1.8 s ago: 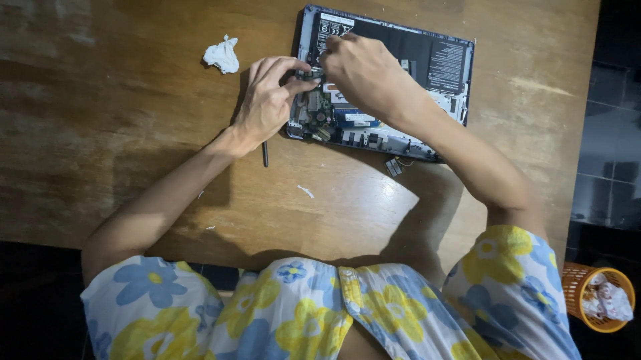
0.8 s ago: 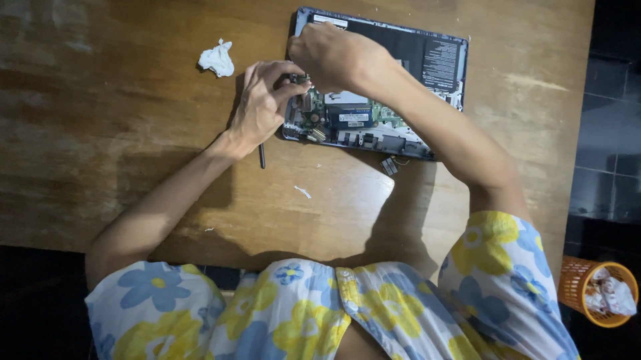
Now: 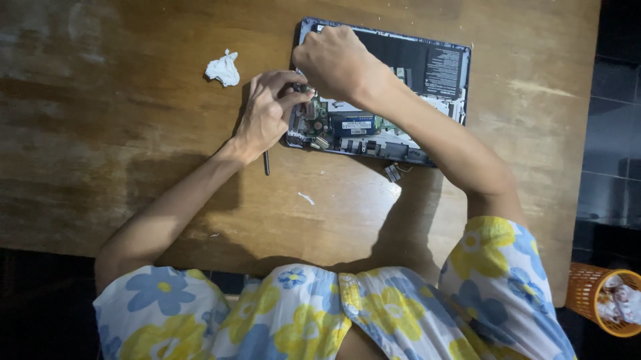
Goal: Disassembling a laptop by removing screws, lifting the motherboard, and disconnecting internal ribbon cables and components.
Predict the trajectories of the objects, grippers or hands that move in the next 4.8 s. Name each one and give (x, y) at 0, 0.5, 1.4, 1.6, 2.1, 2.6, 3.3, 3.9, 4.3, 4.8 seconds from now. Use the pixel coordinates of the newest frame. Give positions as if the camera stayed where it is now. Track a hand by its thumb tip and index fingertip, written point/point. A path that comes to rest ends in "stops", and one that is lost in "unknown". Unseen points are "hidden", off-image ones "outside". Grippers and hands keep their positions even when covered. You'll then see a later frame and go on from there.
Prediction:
green laptop motherboard: (349, 110) (349, 110) (349, 110) (349, 110) (349, 110) (356, 102) (311, 66) (244, 47) (255, 46) (259, 52)
red-handled screwdriver: (303, 80) (307, 78) (313, 77) (322, 78) (384, 49) (452, 87) (446, 79) (444, 102) (433, 113) (385, 86)
crumpled white tissue: (222, 70) (222, 70) (222, 70) (222, 70) (222, 70) (222, 70) (222, 70) (222, 70) (222, 70) (192, 95)
left hand: (296, 99)/(313, 95) (292, 94)/(314, 92) (289, 97)/(313, 88) (290, 93)/(312, 88) (293, 90)/(311, 80) (322, 115)/(315, 72) (262, 65)/(260, 33) (222, 61)/(205, 41) (229, 69)/(212, 40) (248, 90)/(230, 50)
right hand: (312, 73)/(321, 68) (321, 70)/(330, 73) (326, 83)/(330, 72) (318, 82)/(343, 70) (367, 63)/(382, 61) (419, 109)/(441, 100) (409, 97)/(425, 93) (418, 117)/(434, 118) (412, 129)/(431, 131) (377, 91)/(373, 83)

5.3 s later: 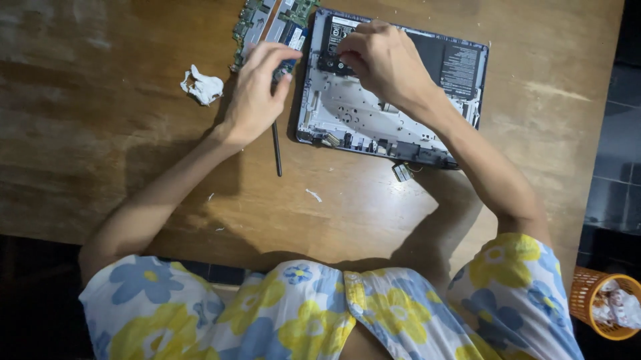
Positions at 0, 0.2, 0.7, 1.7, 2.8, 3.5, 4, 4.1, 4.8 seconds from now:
red-handled screwdriver: (344, 59) (345, 58) (335, 55) (317, 43) hidden hidden hidden hidden hidden
left hand: (287, 75)/(298, 55) (306, 65)/(314, 52) (307, 64)/(318, 54) (328, 54)/(321, 42) (321, 54)/(326, 39) (326, 52)/(324, 46) (326, 54)/(325, 44) (318, 47)/(322, 38) (319, 50)/(323, 44)
right hand: (345, 50)/(345, 55) (347, 51)/(346, 55) (351, 44)/(354, 58) (318, 24)/(330, 26) (320, 38)/(312, 37) (312, 50)/(326, 28) (311, 35)/(332, 33) (319, 34)/(323, 33) (306, 38)/(328, 26)

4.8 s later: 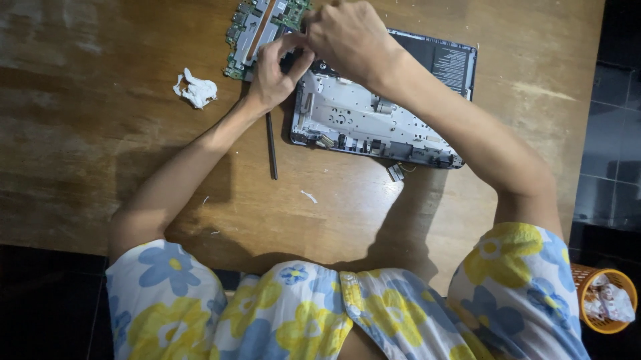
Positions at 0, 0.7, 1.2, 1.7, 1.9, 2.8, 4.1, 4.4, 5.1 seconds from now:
red-handled screwdriver: hidden (314, 34) (333, 22) (372, 35) (423, 44) (500, 86) (498, 78) (488, 83) (488, 85)
left hand: (312, 52)/(315, 46) (304, 45)/(314, 44) (320, 52)/(321, 43) (346, 55)/(348, 43) (350, 60)/(356, 30) (322, 72)/(328, 56) stops
right hand: (299, 41)/(321, 29) (302, 37)/(321, 27) (337, 20)/(346, 19) (366, 38)/(370, 35) (412, 46)/(414, 46) (513, 73)/(506, 82) (501, 61)/(503, 74) (494, 73)/(521, 86) (512, 69)/(517, 82)

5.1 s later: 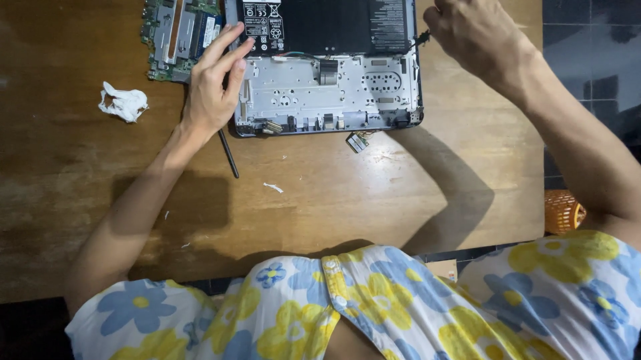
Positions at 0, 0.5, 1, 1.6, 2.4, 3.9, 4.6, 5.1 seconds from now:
red-handled screwdriver: (427, 35) (428, 34) (424, 36) (426, 36) (448, 17) (118, 99) (155, 115) (134, 109)
thin black stick tool: (224, 141) (224, 141) (224, 141) (224, 141) (224, 141) (215, 129) (221, 148) (221, 148)
left hand: (244, 59)/(251, 39) (244, 59)/(250, 40) (242, 59)/(249, 38) (243, 59)/(250, 38) (245, 59)/(250, 38) (156, 80)/(155, 79) (172, 108)/(171, 97) (250, 54)/(241, 12)
right hand: (446, 13)/(455, 26) (447, 14)/(443, 17) (432, 16)/(440, 20) (446, 21)/(441, 14) (459, 8)/(461, 1) (241, 161)/(233, 157) (255, 153)/(252, 152) (375, 63)/outside

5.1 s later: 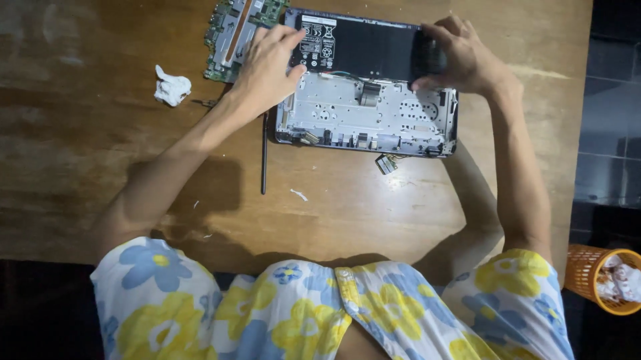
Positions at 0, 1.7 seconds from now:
black laptop battery: (369, 49) (323, 27)
left hand: (302, 69)/(301, 30) (234, 38)/(226, 19)
right hand: (417, 92)/(422, 28) (372, 43)/outside

